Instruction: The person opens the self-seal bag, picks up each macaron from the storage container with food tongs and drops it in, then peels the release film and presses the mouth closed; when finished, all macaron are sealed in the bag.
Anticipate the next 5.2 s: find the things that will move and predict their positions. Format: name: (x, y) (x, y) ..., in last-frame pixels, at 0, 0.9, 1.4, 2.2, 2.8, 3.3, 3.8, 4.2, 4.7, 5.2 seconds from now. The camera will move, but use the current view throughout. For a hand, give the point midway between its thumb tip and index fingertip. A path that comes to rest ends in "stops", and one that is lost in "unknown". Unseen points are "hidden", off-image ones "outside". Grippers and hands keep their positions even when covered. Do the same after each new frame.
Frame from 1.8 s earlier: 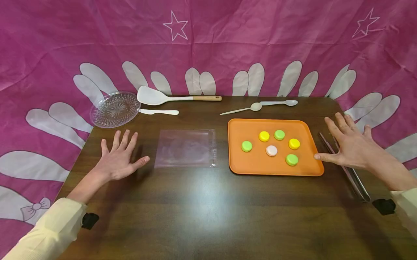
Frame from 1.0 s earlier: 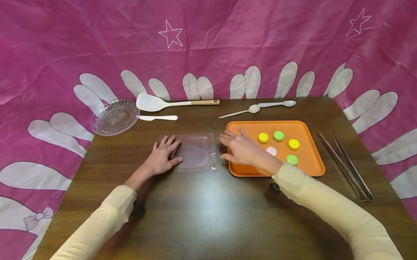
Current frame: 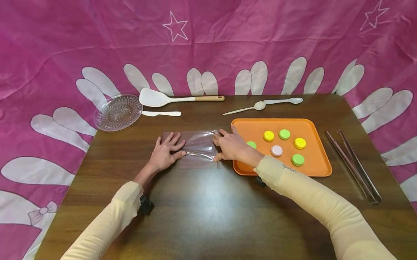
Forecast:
left hand: (182, 147) (181, 149) (179, 148) (193, 149) (191, 148) (185, 148) (181, 150) (179, 149) (177, 150) (175, 149)
right hand: (211, 150) (211, 150) (211, 150) (210, 151) (210, 151) (210, 151) (210, 152) (210, 152) (212, 151) (254, 142)

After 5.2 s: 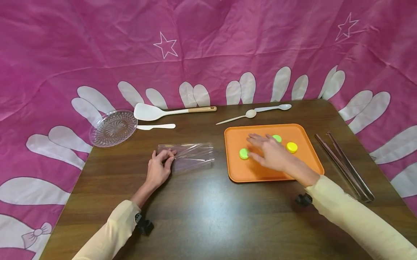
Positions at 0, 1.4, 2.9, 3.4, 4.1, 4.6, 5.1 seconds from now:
metal food tongs: (345, 167) (346, 162) (340, 162) (339, 161) (330, 157) (290, 150) (250, 147)
yellow macaron: (292, 147) (292, 147) (292, 147) (292, 147) (284, 145) (245, 145) (210, 150)
right hand: (246, 147) (346, 162) (335, 162) (333, 161) (326, 158) (285, 152) (247, 150)

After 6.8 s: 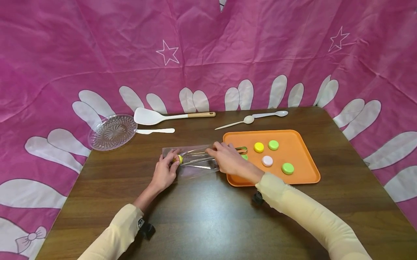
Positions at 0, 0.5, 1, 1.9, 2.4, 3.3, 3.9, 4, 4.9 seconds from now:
metal food tongs: (214, 155) (210, 155) (209, 155) (214, 155) (255, 152) (327, 162) (346, 180) (344, 180) (339, 180)
right hand: (210, 157) (207, 157) (205, 157) (211, 154) (251, 154) (322, 163) (337, 177) (337, 180) (332, 180)

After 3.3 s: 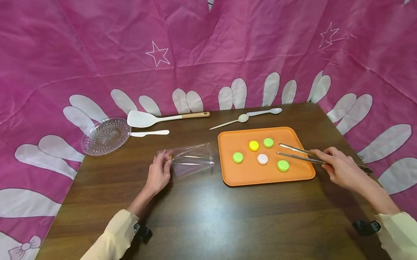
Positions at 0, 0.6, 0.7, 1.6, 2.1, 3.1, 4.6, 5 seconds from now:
metal food tongs: (321, 158) (339, 175) (338, 175) (333, 175) (332, 175) (311, 167) (230, 153) (215, 156)
green macaron: (283, 165) (283, 165) (283, 165) (283, 165) (282, 165) (265, 156) (193, 159) (178, 164)
right hand: (316, 159) (330, 172) (331, 175) (326, 176) (325, 176) (307, 168) (228, 154) (212, 156)

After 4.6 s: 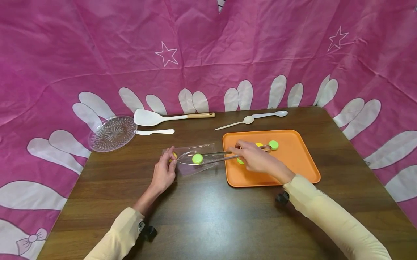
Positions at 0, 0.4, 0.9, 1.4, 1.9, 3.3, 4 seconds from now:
metal food tongs: (235, 154) (220, 156) (212, 157) (207, 158) (207, 158) (246, 160) (273, 157)
green macaron: (197, 159) (183, 164) (177, 166) hidden hidden hidden hidden
right hand: (233, 155) (217, 157) (208, 158) (204, 159) (204, 159) (241, 160) (266, 157)

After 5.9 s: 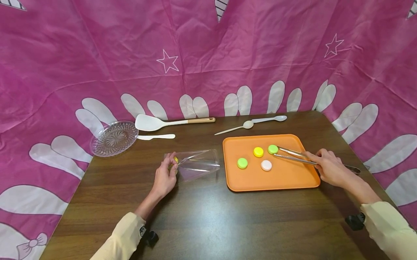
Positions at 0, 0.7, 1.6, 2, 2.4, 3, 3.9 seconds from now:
metal food tongs: (315, 160) (314, 160) (307, 159) (294, 159) (279, 160) (251, 159) (223, 160)
green macaron: (273, 149) (273, 150) (264, 149) (251, 153) (238, 156) (211, 162) (186, 166)
right hand: (307, 160) (306, 161) (302, 160) (289, 161) (273, 160) (245, 161) (217, 162)

